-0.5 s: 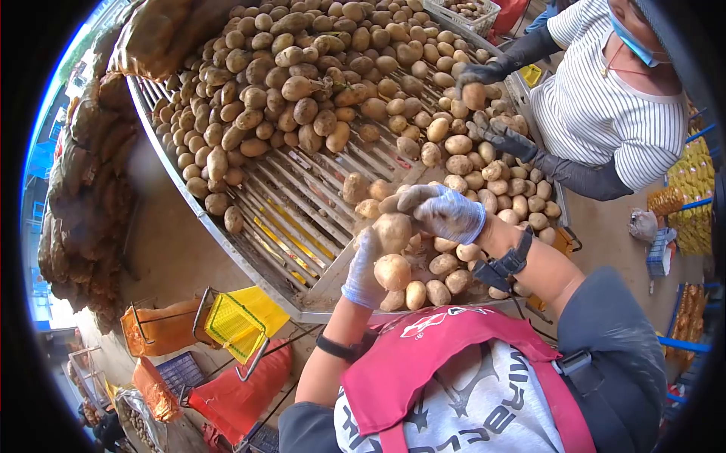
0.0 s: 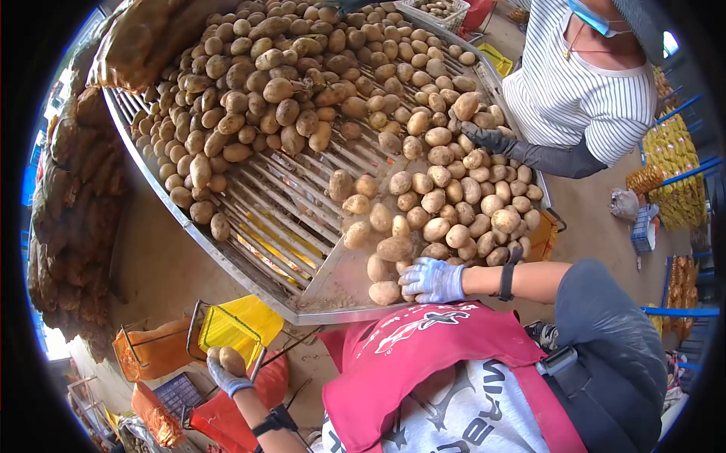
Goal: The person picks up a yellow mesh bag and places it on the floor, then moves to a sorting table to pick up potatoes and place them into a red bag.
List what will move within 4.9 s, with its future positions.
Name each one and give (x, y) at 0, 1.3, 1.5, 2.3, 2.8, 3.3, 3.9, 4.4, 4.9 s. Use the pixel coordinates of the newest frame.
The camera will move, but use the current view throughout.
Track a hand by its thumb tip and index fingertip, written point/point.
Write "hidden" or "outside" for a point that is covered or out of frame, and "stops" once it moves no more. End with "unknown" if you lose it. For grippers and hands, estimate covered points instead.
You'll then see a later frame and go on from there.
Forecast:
handful of potatoes: hidden hidden (360, 241) (386, 252) outside outside hidden hidden hidden
handful of potatoes: hidden hidden (345, 206) (456, 213) (267, 432) outside hidden hidden hidden
light brown potato: hidden hidden hidden hidden hidden hidden hidden (377, 243) (369, 277)
left hand: (209, 352)/(213, 347) (402, 271)/(392, 259) (381, 254)/(367, 250) (359, 246)/(388, 237) outside outside (277, 391)/(275, 383) (411, 288)/(389, 260) (347, 272)/(362, 265)
right hand: (414, 296)/(403, 292) (348, 230)/(336, 214) (352, 215)/(343, 202) (456, 235)/(440, 206) (253, 428)/(265, 430) outside (385, 296)/(376, 280) (446, 214)/(450, 207) (377, 283)/(357, 250)

